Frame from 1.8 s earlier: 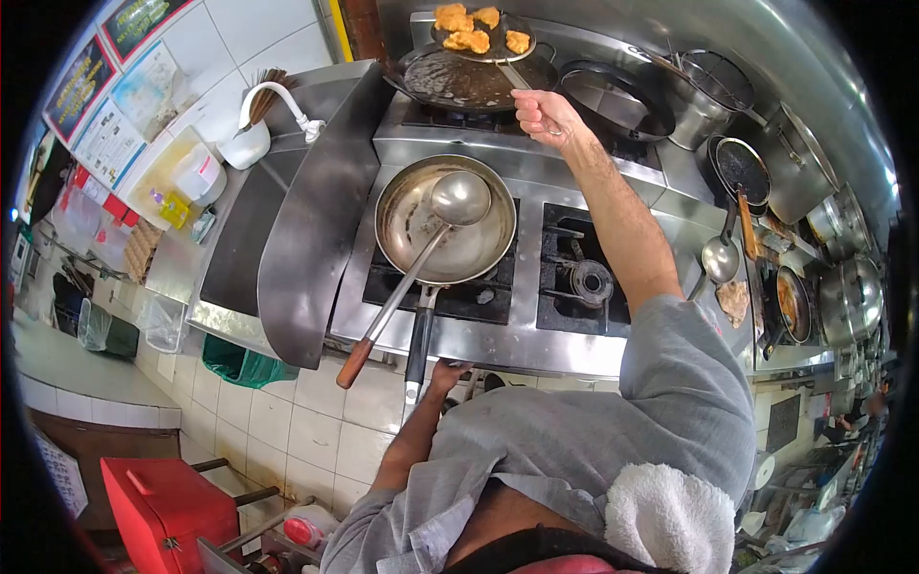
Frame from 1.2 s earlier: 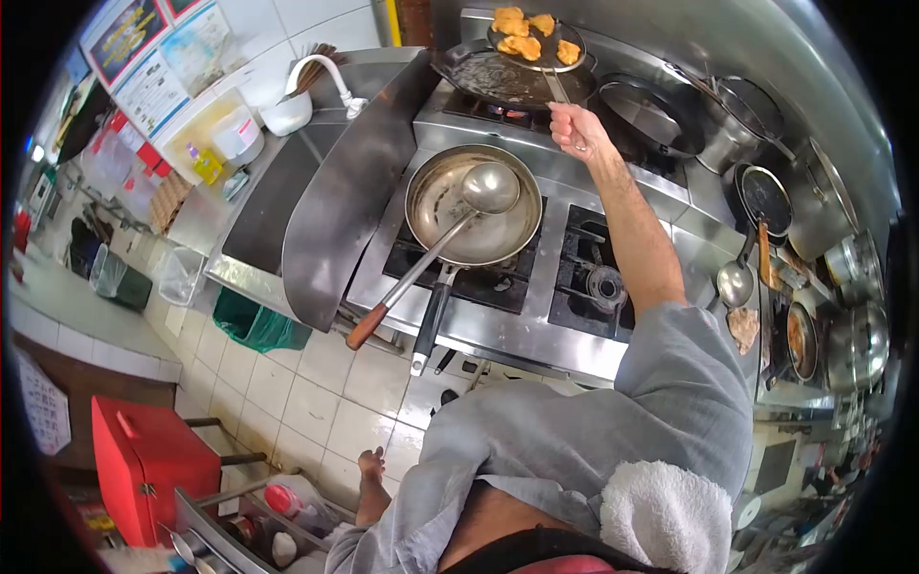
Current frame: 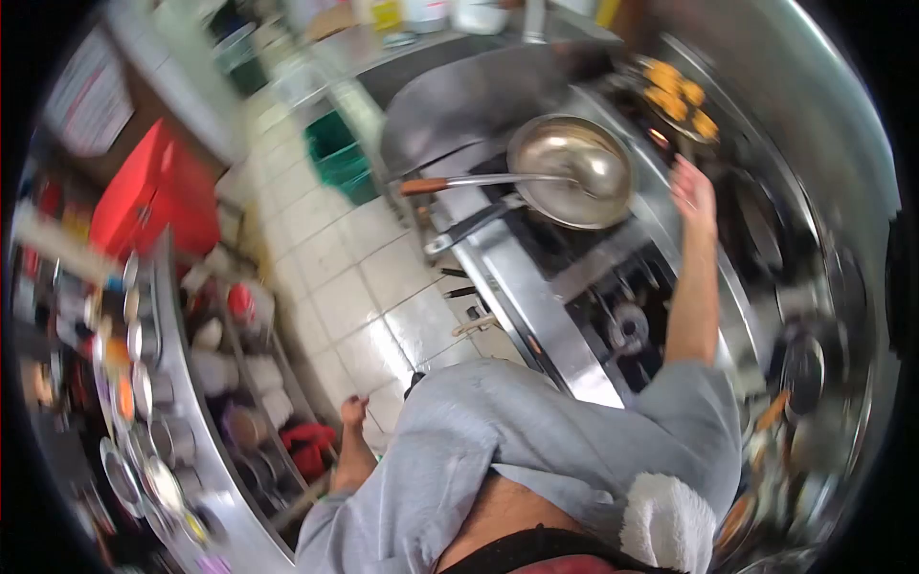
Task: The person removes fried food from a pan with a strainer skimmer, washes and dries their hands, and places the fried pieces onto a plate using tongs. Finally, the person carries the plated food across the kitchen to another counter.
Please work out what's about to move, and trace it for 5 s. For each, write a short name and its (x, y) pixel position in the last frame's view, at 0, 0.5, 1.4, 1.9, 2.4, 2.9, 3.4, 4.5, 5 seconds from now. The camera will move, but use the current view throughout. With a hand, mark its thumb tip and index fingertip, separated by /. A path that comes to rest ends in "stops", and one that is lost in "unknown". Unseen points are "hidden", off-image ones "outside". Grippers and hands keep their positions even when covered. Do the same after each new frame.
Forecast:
wire mesh strainer skimmer: (679, 115) (684, 112) (98, 327) (98, 466) (107, 482) (97, 477) (84, 462) (723, 95) (703, 102)
batch of golden fried pieces: (676, 98) (660, 99) (79, 337) (101, 454) (114, 475) (128, 480) stops
left hand: (368, 399)/(360, 396) (377, 420)/(366, 420) (211, 471)/(207, 472) (213, 489)/(212, 492) (214, 487)/(212, 491) (213, 487)/(210, 491) (218, 484)/(216, 486) (328, 328)/(323, 325) (307, 372)/(310, 377)
right hand: (681, 159)/(685, 168) (692, 156)/(699, 174) (140, 374)/(134, 363) (118, 463)/(117, 454) (126, 477)/(123, 470) (114, 462)/(113, 463) (106, 455)/(108, 455) (701, 162)/(706, 156) (725, 140)/(728, 147)

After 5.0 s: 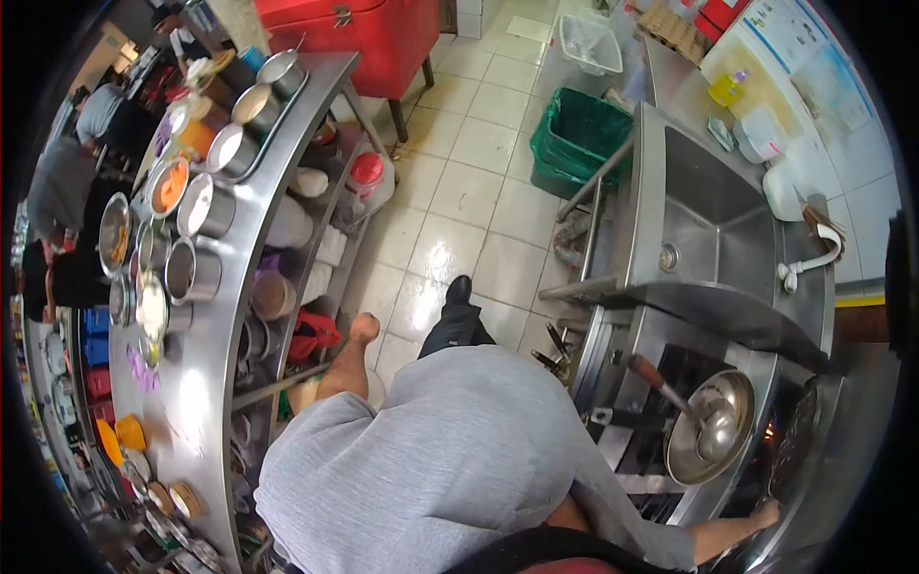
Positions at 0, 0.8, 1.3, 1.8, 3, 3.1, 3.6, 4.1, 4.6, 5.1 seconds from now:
wire mesh strainer skimmer: (797, 481) (786, 452) (786, 452) (786, 452) (786, 452) (786, 452) hidden hidden hidden hidden
left hand: (374, 323)/(373, 325) (614, 93)/(601, 94) (762, 176)/(759, 171) (801, 258)/(797, 261) (773, 243)/(771, 248) (761, 231)/(760, 236) (686, 97)/(682, 98) (534, 59)/(529, 61) (517, 36)/(515, 29) (468, 10)/(463, 4)
right hand: (777, 499)/(774, 502) (827, 277)/(819, 287) (801, 283)/(792, 285) (791, 276)/(792, 293) (784, 270)/(780, 271) (788, 275)/(787, 283) (798, 291)/(791, 296) (696, 310)/(692, 315) (743, 208)/(744, 209) (593, 7)/(597, 7)

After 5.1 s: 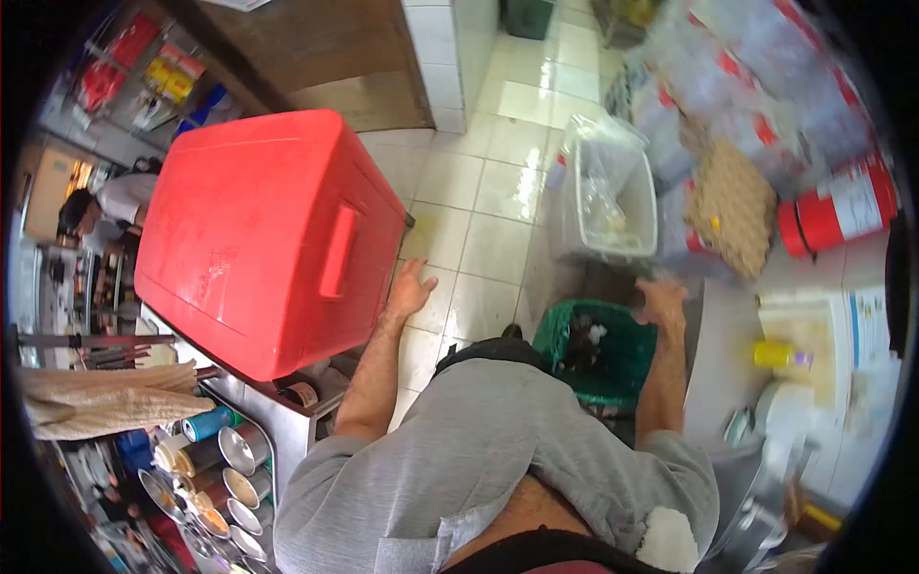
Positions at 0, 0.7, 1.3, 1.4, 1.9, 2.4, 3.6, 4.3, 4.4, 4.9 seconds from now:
yellow striped towel: (108, 400) (108, 400) (108, 400) (108, 400) (103, 417) (99, 428) (102, 423) (60, 288) (63, 289) (76, 273)
left hand: (433, 281)/(424, 258) (327, 69)/(311, 69) (184, 135)/(175, 147) (163, 163)/(154, 177) (154, 366)/(170, 394) (144, 389)/(153, 399) (167, 385)/(174, 397) (81, 268)/(82, 300) (83, 277)/(87, 307) (73, 263)/(76, 292)
right hand: (643, 280)/(648, 268) (462, 56)/(461, 54) (337, 58)/(336, 61) (309, 63)/(307, 68) (235, 106)/(234, 112) (204, 120)/(206, 122) (118, 266)/(122, 275) (90, 282)/(93, 300) (96, 274)/(101, 289) (78, 283)/(78, 297)

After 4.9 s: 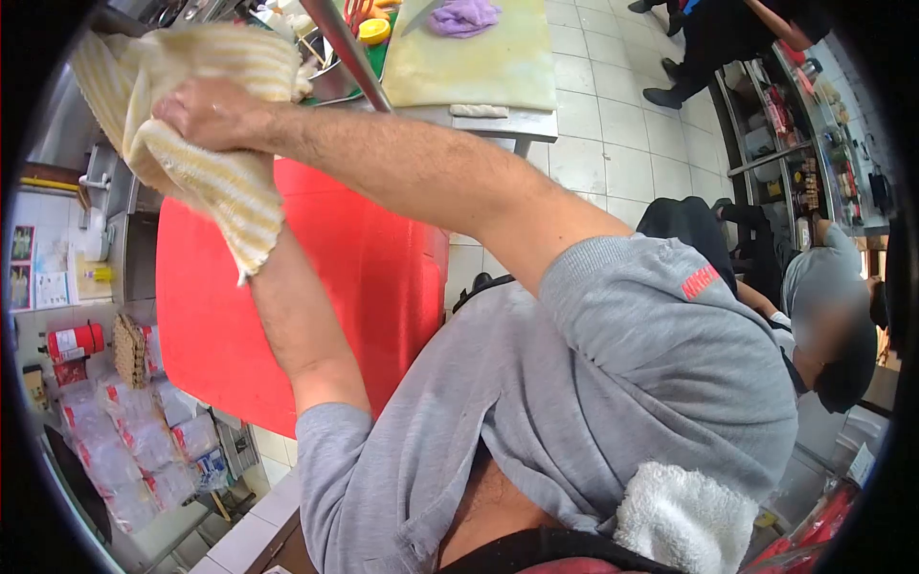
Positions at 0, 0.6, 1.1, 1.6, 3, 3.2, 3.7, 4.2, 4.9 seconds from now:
yellow striped towel: (194, 122) (215, 53) outside outside hidden hidden hidden hidden hidden
left hand: (160, 153)/(172, 109) (215, 117)/(223, 83) (302, 96)/(296, 76) (557, 89)/(541, 84) (508, 116)/(505, 126) (507, 114)/(505, 122) (501, 114)/(500, 119) (497, 111)/(498, 114) (520, 93)/(522, 94)
right hand: (166, 133)/(164, 117) (238, 147)/(248, 88) (615, 103)/(601, 96) (688, 123)/(679, 122) (711, 134)/(709, 136) (712, 142)/(711, 144) (712, 121)/(710, 125) (711, 116)/(709, 120) (693, 106)/(691, 110)

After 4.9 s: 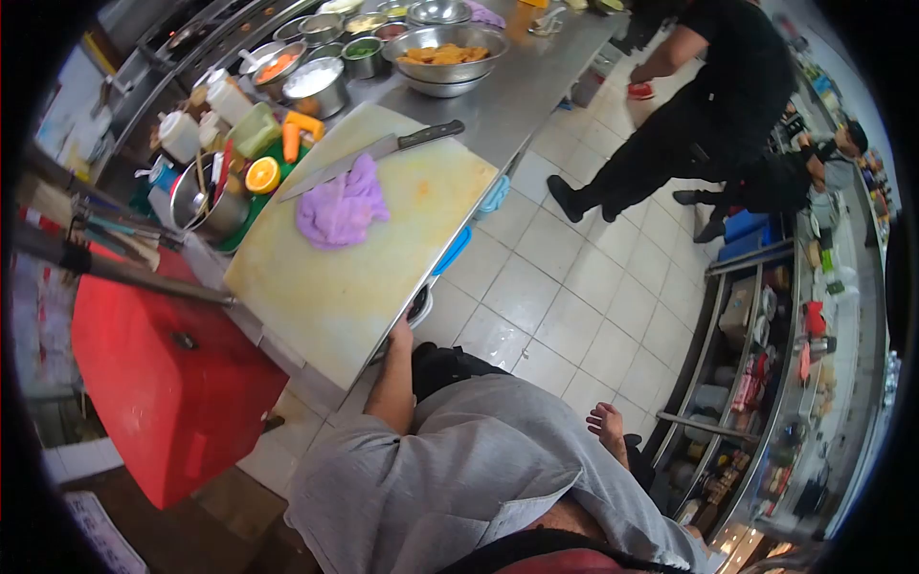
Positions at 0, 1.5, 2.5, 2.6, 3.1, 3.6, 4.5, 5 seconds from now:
white rectangular plate: hidden (537, 109) (520, 79) stops
metal tongs with teal grips: hidden (145, 156) (103, 203) (103, 203) (63, 179) outside (563, 63) (556, 69)
black-handled chef's knife: (376, 149) (376, 149) (376, 149) (376, 149) (376, 149) (376, 149) (383, 169) (360, 196)
left hand: (396, 303)/(400, 302) (454, 133)/(456, 138) (124, 213)/(118, 238) (122, 217)/(118, 240) (77, 197)/(72, 215) (409, 58)/(419, 44) (472, 142)/(470, 134) (514, 92)/(499, 99)
right hand: (599, 406)/(597, 404) (557, 119)/(556, 112) (566, 80)/(564, 80) (568, 84)/(566, 83) (552, 46)/(550, 47) (509, 38)/outside (546, 89)/(550, 88) (542, 97)/(546, 92)

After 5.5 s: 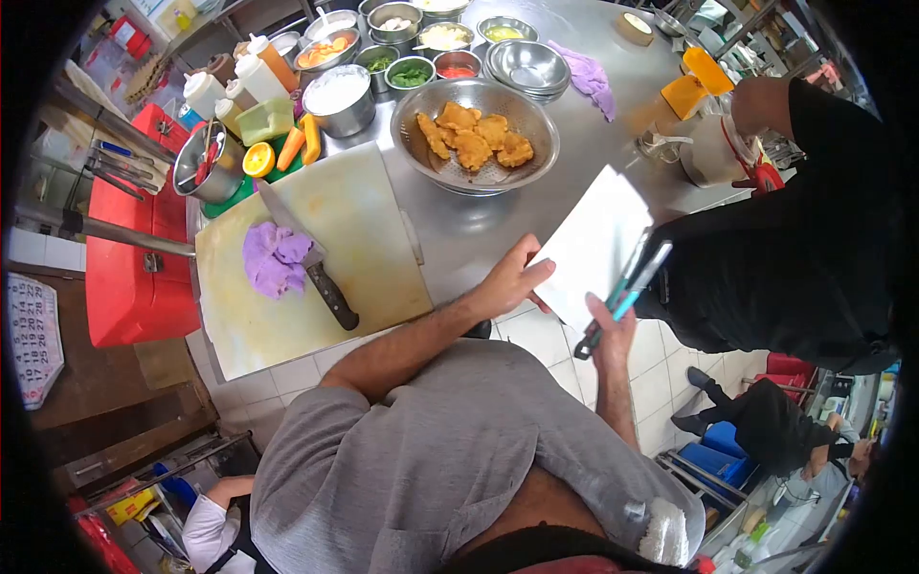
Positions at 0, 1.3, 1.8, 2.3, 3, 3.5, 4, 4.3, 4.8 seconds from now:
white rectangular plate: (590, 247) (367, 227) stops
metal tongs with teal grips: (625, 294) (437, 155) (438, 132) (348, 202) (366, 221) (493, 144) (493, 133) (491, 128) (377, 228)
golden fried piece: (432, 136) (421, 133) (402, 102) (331, 179) (342, 183) stops
golden fried piece: hidden hidden hidden (444, 154) (444, 154) (468, 149) (449, 134) (443, 128) (352, 191)
left hand: (551, 262)/(545, 261) (344, 265)/(344, 269) (368, 283)/(340, 260) stops
right hand: (593, 297)/(604, 287) (481, 164)/(491, 159) (492, 157)/(497, 134) (413, 214)/(413, 198) (429, 234)/(438, 207) (538, 155)/(536, 135) (536, 147)/(530, 126) (536, 145)/(530, 124) (414, 249)/(424, 229)

